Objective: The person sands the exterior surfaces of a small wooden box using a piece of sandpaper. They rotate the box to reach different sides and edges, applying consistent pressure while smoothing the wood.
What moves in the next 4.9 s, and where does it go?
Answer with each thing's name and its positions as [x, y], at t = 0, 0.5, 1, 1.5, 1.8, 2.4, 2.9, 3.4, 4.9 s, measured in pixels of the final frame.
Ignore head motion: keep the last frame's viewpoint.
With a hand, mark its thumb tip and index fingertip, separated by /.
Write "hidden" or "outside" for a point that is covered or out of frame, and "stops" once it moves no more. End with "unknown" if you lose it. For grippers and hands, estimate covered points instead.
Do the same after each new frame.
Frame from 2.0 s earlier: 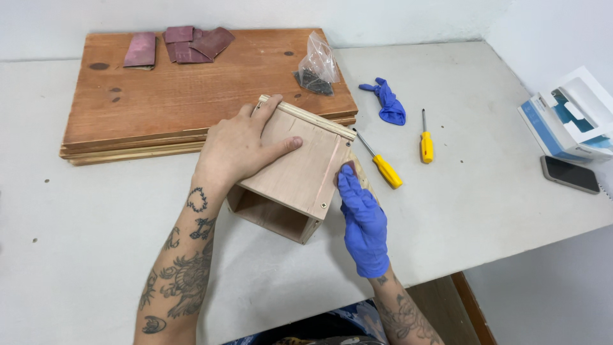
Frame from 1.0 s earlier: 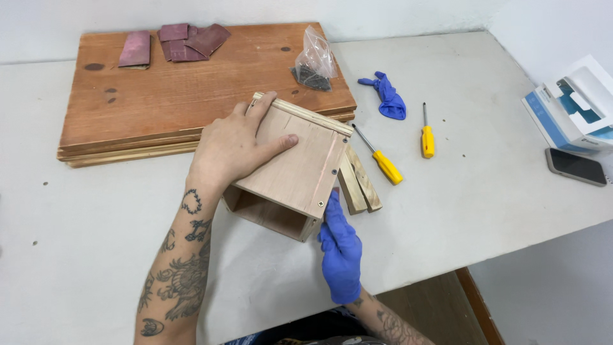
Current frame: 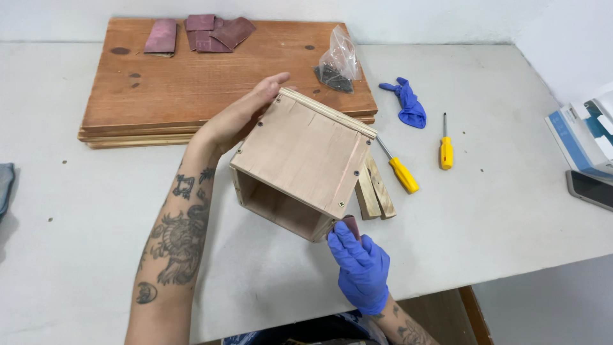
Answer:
small plywood box: [301, 165] [308, 154] [322, 173] [321, 170] [325, 168] [331, 178] [302, 173] [259, 190] [262, 178]
folded maroon sandpaper: [351, 227] [388, 163] [377, 192] [383, 196] [386, 193] [385, 228] [376, 231] [389, 223] [389, 225]
left hand: [276, 84]/[292, 77] [254, 123]/[245, 105] [300, 212]/[280, 157] [305, 263]/[286, 205] [293, 259]/[277, 206] [404, 155]/[411, 144] [353, 116]/[325, 121] [286, 102]/[264, 124] [311, 202]/[295, 199]
right hand: [357, 251]/[331, 235] [376, 196]/[374, 169] [371, 227]/[377, 192] [375, 228]/[387, 198] [381, 223]/[390, 192] [375, 248]/[391, 226] [366, 258]/[377, 236] [376, 243]/[392, 221] [379, 244]/[397, 216]

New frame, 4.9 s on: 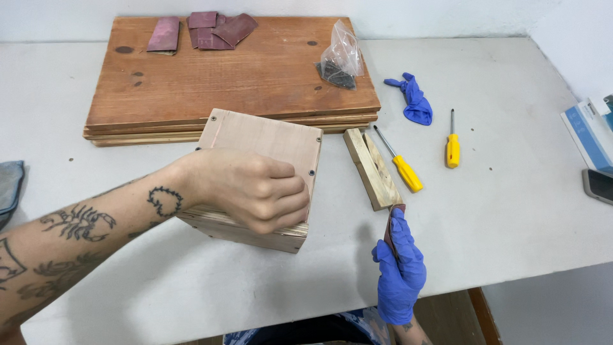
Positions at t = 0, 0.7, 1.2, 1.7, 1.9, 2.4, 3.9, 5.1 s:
small plywood box: [257, 179] [260, 199] stops
left hand: [305, 205]/[290, 200] [334, 214]/[305, 199] [324, 213]/[317, 213] [327, 213]/[317, 214] [329, 208]/[319, 210] [319, 200]/[308, 208] [304, 233]/[323, 218] [307, 219]/[323, 218]

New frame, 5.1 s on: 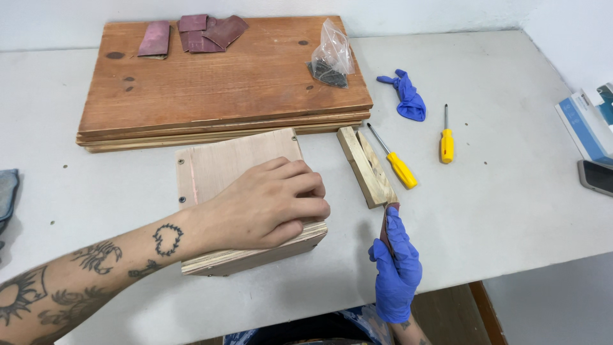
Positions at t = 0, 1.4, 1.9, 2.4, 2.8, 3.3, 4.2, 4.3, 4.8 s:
small plywood box: [249, 201] [248, 200] [249, 202] [248, 201] [254, 204] [257, 205] [258, 204] [258, 204] [244, 237]
folded maroon sandpaper: [386, 225] [388, 227] [389, 227] [382, 226] [344, 197] [381, 178] [358, 189] [354, 188] [353, 185]
left hand: [299, 219]/[315, 218] [316, 217]/[303, 218] [290, 221]/[301, 214] [319, 229]/[341, 187] [266, 160]/[255, 126] [271, 162]/[252, 148] [273, 163]/[253, 149] [273, 163]/[252, 149] [224, 199]/[239, 206]
right hand: [377, 243]/[395, 215] [379, 246]/[396, 219] [380, 245]/[396, 220] [375, 243]/[390, 217] [387, 215]/[331, 218] [434, 191]/[366, 195] [414, 202]/[335, 212] [420, 205]/[338, 207] [411, 217]/[345, 197]

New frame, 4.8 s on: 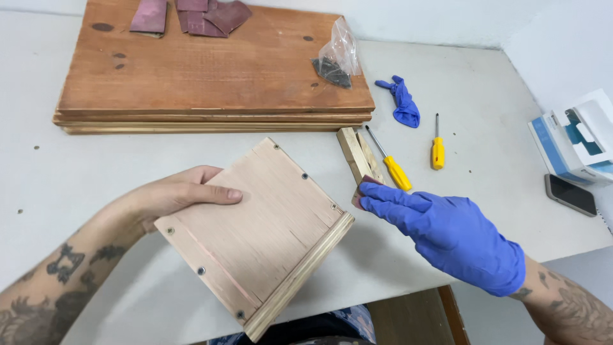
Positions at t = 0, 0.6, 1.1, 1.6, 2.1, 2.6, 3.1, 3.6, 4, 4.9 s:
small plywood box: [257, 237] [303, 237] [304, 238] [306, 239] [312, 241] [316, 239] [319, 236] [325, 235] stops
folded maroon sandpaper: [368, 188] [394, 180] [379, 149] [362, 171] [370, 189] [367, 189] [374, 195] [369, 180] [369, 177] [380, 191]
left hand: [239, 196]/[250, 204] [283, 246]/[298, 225] [281, 245]/[295, 218] [285, 248]/[299, 221] [302, 256]/[317, 230] [306, 256]/[311, 226] [311, 252]/[317, 218] [317, 253]/[320, 218] [320, 252]/[322, 216] [322, 252]/[324, 215]
right hand: [422, 222]/[361, 200] [400, 193]/[376, 138] [373, 155]/[383, 153] [345, 147]/[328, 134] [330, 143]/[336, 152] [337, 139]/[335, 140] [338, 143]/[341, 143] [342, 130]/[338, 130] [343, 129]/[339, 129] [347, 135]/[344, 140]

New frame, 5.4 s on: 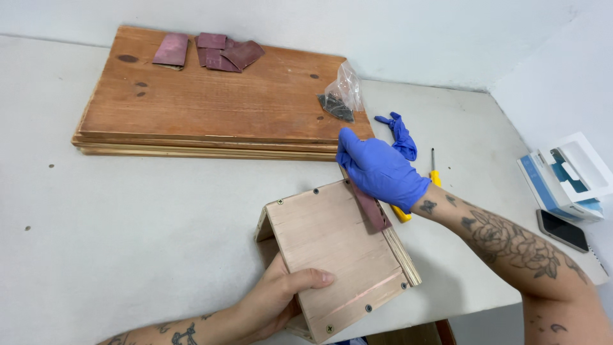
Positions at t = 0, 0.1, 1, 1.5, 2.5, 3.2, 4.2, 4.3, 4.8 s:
folded maroon sandpaper: [369, 205] [377, 216] [374, 199] [383, 203] [370, 206] [430, 208] [381, 232] [378, 224] [377, 218]
left hand: [331, 277]/[329, 240] [331, 278]/[331, 240] [330, 276]/[326, 239] [329, 276]/[330, 239] [328, 276]/[327, 245] [312, 276]/[312, 240] stops
right hand: [347, 155]/[347, 153] [356, 168]/[350, 166] [342, 157]/[341, 157] [355, 159]/[351, 165] [353, 158]/[350, 154] [408, 154]/[407, 157] [355, 179]/[350, 177] [351, 173]/[351, 170] [353, 166]/[351, 166]

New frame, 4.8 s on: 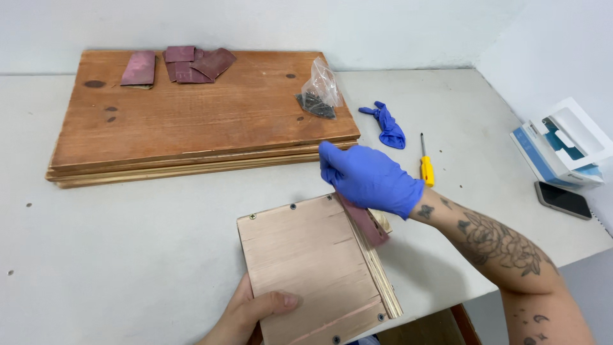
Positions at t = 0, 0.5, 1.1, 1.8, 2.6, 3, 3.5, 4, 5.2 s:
small plywood box: [316, 272] [316, 271] [304, 272] [305, 273] [305, 272] [305, 273] [306, 271] [306, 271] [298, 267]
folded maroon sandpaper: [364, 220] [377, 214] [396, 187] [419, 154] [418, 155] [413, 151] [403, 131] hidden hidden
left hand: [296, 297]/[300, 254] [293, 295]/[293, 251] [268, 289]/[286, 248] [270, 290]/[292, 253] [270, 291]/[292, 252] [271, 290]/[292, 250] [273, 292]/[288, 245] [273, 292]/[289, 247] [263, 283]/[291, 245]
right hand: [333, 170]/[332, 171] [335, 169]/[334, 167] [361, 187]/[350, 197] [356, 187]/[355, 187] [346, 194]/[353, 186] [342, 195]/[351, 189] [343, 187]/[349, 180] [336, 204]/[346, 200] [339, 186]/[331, 189]

